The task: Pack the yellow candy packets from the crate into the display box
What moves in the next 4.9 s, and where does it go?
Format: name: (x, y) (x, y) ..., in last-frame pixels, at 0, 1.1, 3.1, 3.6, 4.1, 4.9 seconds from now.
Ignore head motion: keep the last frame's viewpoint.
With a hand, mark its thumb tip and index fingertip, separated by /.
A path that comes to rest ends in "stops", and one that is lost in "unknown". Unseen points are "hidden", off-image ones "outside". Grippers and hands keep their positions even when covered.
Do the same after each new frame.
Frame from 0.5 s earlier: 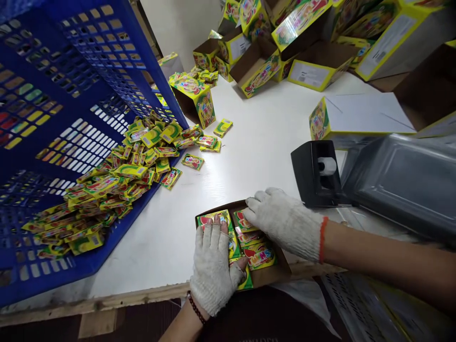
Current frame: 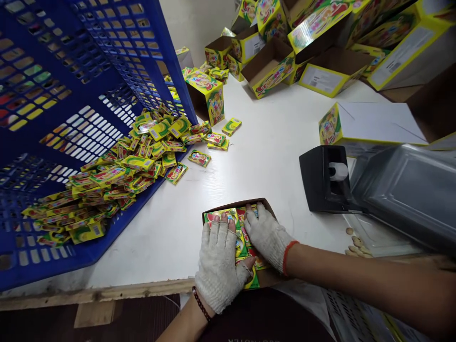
open candy display box: (242, 244) (247, 245) (250, 250) stops
yellow candy packet: (177, 173) (177, 188) (157, 202) (262, 236) hidden hidden
yellow candy packet: (199, 158) (199, 158) (199, 158) (199, 158) (199, 159) (245, 205)
left hand: (248, 254)/(235, 224) (176, 198)/(172, 191) (161, 201)/(162, 201) (210, 224)/(205, 203) (196, 178)/(200, 168) (242, 224)/(250, 183)
right hand: (252, 226)/(244, 215) (255, 217)/(245, 220) (235, 228)/(245, 235) (269, 221)/(262, 219) (255, 225)/(251, 223) (249, 179)/(243, 162)

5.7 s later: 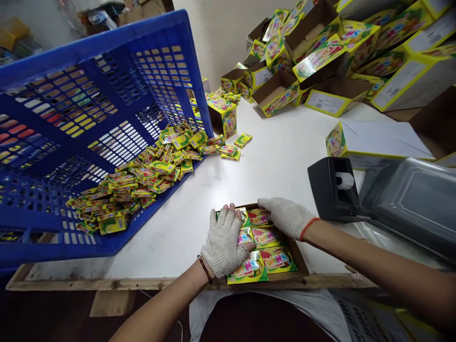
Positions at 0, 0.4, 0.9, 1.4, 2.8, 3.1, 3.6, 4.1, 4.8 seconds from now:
yellow candy packet: hidden hidden hidden (224, 218) (262, 208) (276, 234) (268, 235) (263, 236) hidden
left hand: (252, 245)/(241, 213) (254, 247)/(243, 214) (175, 174)/(164, 163) (216, 219)/(234, 210) (256, 213)/(255, 212) (266, 236)/(267, 228) (186, 196)/(187, 190) (158, 170)/(160, 172) (206, 195)/(207, 187)
right hand: (271, 214)/(260, 210) (265, 217)/(262, 218) (264, 217)/(259, 219) (262, 218)/(259, 217) (269, 200)/(255, 185) (289, 230)/(287, 232) unknown

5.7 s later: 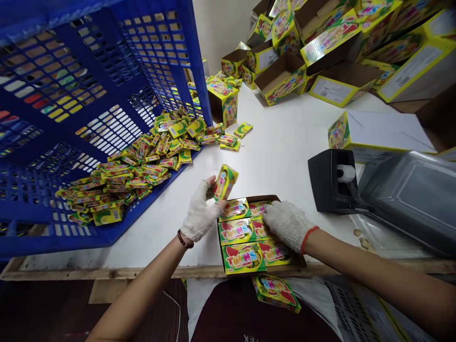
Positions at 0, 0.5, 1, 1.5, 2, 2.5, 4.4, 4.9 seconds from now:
yellow candy packet: (276, 293) (276, 293) (276, 293) (291, 303) (277, 257) (298, 230) (278, 253) (278, 253)
yellow candy packet: (225, 183) (269, 204) (267, 228) stops
yellow candy packet: hidden hidden hidden hidden hidden hidden (189, 157) (266, 210)
left hand: (222, 200)/(214, 178) (249, 217)/(255, 188) (269, 270)/(270, 264) (283, 315)/(285, 313) (255, 256)/(263, 236) (269, 245)/(292, 241) (187, 158)/(187, 160) (248, 209)/(249, 199)
right hand: (273, 221)/(270, 222) (280, 195)/(277, 196) (275, 205)/(269, 204) (273, 207)/(269, 205) (272, 218)/(263, 217) (285, 200)/(276, 209) (280, 246)/(273, 247) (278, 201)/(280, 204)

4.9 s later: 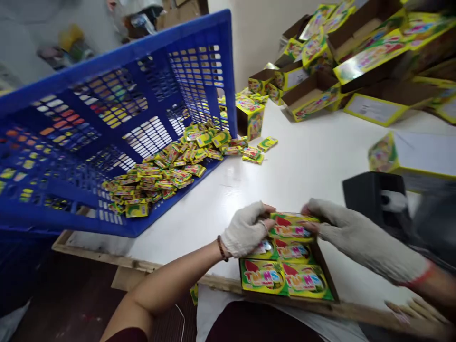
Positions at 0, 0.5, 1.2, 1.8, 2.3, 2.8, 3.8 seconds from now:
yellow candy packet: (292, 226) (287, 246) (295, 248) (295, 248) (295, 248) hidden hidden
yellow candy packet: hidden hidden (199, 171) (246, 191) (294, 230) (287, 223) (285, 222)
yellow candy packet: hidden hidden hidden (190, 197) (190, 197) (190, 197) (250, 194)
left hand: (271, 222)/(272, 212) (202, 172)/(199, 165) (200, 178)/(194, 170) (225, 195)/(237, 193) (270, 239)/(282, 240) (262, 229)/(259, 209) (259, 212)/(249, 191)
right hand: (306, 219)/(308, 223) (302, 240)/(293, 243) (303, 227)/(299, 236) (282, 200)/(275, 199) (288, 218)/(288, 219) (293, 216)/(294, 218) (298, 243)/(289, 221)

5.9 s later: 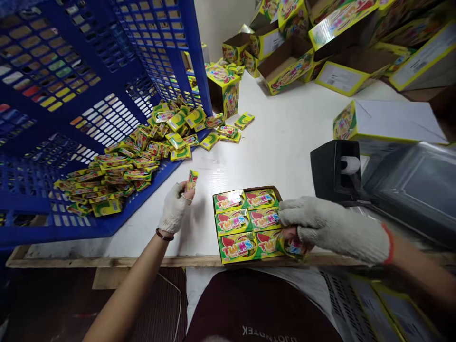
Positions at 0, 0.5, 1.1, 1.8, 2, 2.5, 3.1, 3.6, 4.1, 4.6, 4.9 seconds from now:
yellow candy packet: (294, 245) (259, 212) (272, 213) (264, 220) (264, 218) (276, 247) stops
yellow candy packet: (187, 195) (235, 207) (233, 211) (239, 213) (240, 213) (275, 222) (266, 219) stops
yellow candy packet: (180, 154) (180, 154) (180, 154) (180, 154) (180, 154) (180, 154) (180, 154) (175, 153) (206, 158) (259, 198) (256, 200)
right hand: (276, 225)/(281, 235) (260, 221)/(263, 207) (288, 228)/(273, 215) (279, 260)/(258, 236) (268, 271)/(254, 233) (282, 206)/(277, 195) (268, 208)/(258, 210) (256, 217)/(246, 200) (262, 209)/(253, 192) (262, 185)/(257, 191) (253, 195)/(249, 188)

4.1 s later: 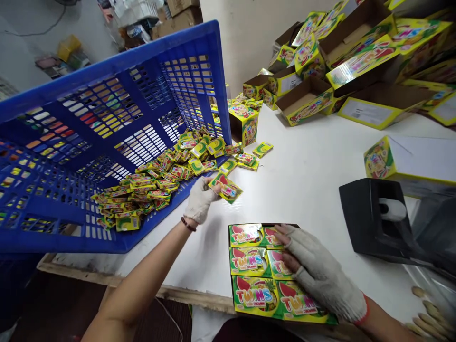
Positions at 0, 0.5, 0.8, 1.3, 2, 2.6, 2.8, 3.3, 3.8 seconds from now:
yellow candy packet: (225, 187) (280, 238) (276, 238) (275, 238) (275, 238) (275, 238) (275, 238) (275, 238) hidden
left hand: (224, 182)/(217, 183) (252, 232)/(249, 218) (260, 239)/(257, 222) (275, 266)/(271, 237) (281, 326)/(285, 304) (269, 309)/(277, 292) (287, 336)/(291, 310) (274, 312)/(276, 300) (248, 315)/(259, 307)
right hand: (284, 250)/(273, 230) (283, 222)/(278, 227) (273, 231)/(268, 221) (276, 234)/(274, 217) (275, 236)/(272, 216) (274, 235)/(271, 219) (275, 235)/(272, 223) (274, 236)/(272, 224) (267, 266)/(259, 241)

